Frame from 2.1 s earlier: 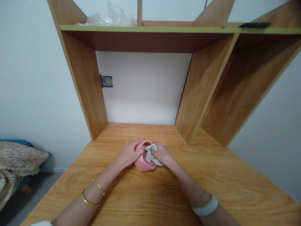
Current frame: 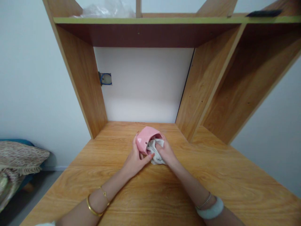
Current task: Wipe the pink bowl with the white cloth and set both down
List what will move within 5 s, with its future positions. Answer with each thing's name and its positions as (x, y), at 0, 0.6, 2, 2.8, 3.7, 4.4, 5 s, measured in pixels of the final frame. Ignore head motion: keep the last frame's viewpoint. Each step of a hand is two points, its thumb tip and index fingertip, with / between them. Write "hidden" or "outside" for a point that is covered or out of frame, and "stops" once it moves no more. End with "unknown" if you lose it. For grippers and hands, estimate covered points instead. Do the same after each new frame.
pink bowl: hidden (147, 143) (149, 143) (147, 141) (149, 141) (149, 144) (146, 152)
white cloth: (156, 152) (158, 152) (159, 155) (156, 154) (159, 157) (160, 158) (157, 161)
right hand: (155, 143)/(158, 131) (156, 144)/(163, 129) (155, 143)/(163, 129) (157, 142)/(159, 129) (154, 141)/(161, 130) (155, 145)/(162, 129) (154, 148)/(155, 130)

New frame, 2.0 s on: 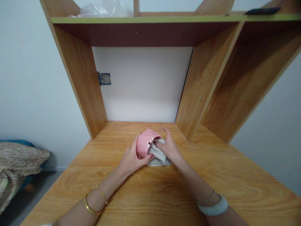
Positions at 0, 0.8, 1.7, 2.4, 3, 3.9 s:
pink bowl: (148, 143) (146, 140) (148, 140) (148, 144) (145, 152) (147, 141)
white cloth: (159, 154) (155, 153) (158, 156) (159, 157) (156, 160) (157, 159)
left hand: (151, 155)/(140, 135) (143, 147)/(133, 130) (152, 156)/(142, 143) (153, 157)/(143, 141) (147, 158)/(141, 138) (149, 153)/(141, 132)
right hand: (154, 142)/(162, 129) (156, 142)/(158, 129) (153, 141)/(160, 129) (154, 144)/(161, 129) (153, 147)/(154, 130) (151, 144)/(158, 130)

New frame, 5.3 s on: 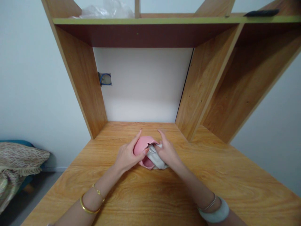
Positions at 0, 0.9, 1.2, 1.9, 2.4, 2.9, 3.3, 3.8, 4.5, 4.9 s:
pink bowl: (146, 151) (147, 145) (141, 145) (133, 134) (154, 136) (178, 135) (177, 136) stops
white cloth: (157, 158) (158, 158) (154, 151) (146, 165) (149, 165) (149, 165) (149, 165) (149, 165) (150, 156) (151, 157)
left hand: (145, 149)/(140, 132) (147, 152)/(142, 136) (138, 142)/(135, 137) (127, 133)/(125, 135) (142, 141)/(138, 132) (138, 145)/(141, 143) (136, 143)/(132, 154) (134, 153)/(128, 164) (137, 144)/(134, 146) (137, 139)/(146, 140)
right hand: (155, 146)/(157, 130) (157, 142)/(162, 128) (156, 139)/(160, 129) (149, 142)/(148, 147) (164, 137)/(159, 131) (185, 137)/(181, 134) (185, 138)/(180, 138) (164, 138)/(163, 137) (156, 140)/(157, 140) (150, 138)/(155, 131)

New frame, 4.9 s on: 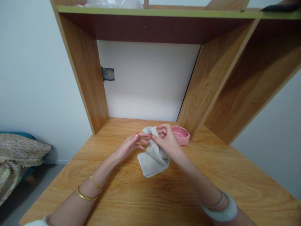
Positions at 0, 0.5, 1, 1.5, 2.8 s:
white cloth: (153, 154) (168, 153) (171, 158) (152, 160) (188, 154)
left hand: (141, 136)/(149, 137) (145, 163)/(152, 161) (145, 159)/(151, 158) (138, 153)/(144, 156) (137, 151)/(143, 150)
right hand: (153, 135)/(158, 129) (192, 140)/(194, 129) (196, 150)/(197, 141) (157, 161)/(149, 147) (198, 163)/(187, 153)

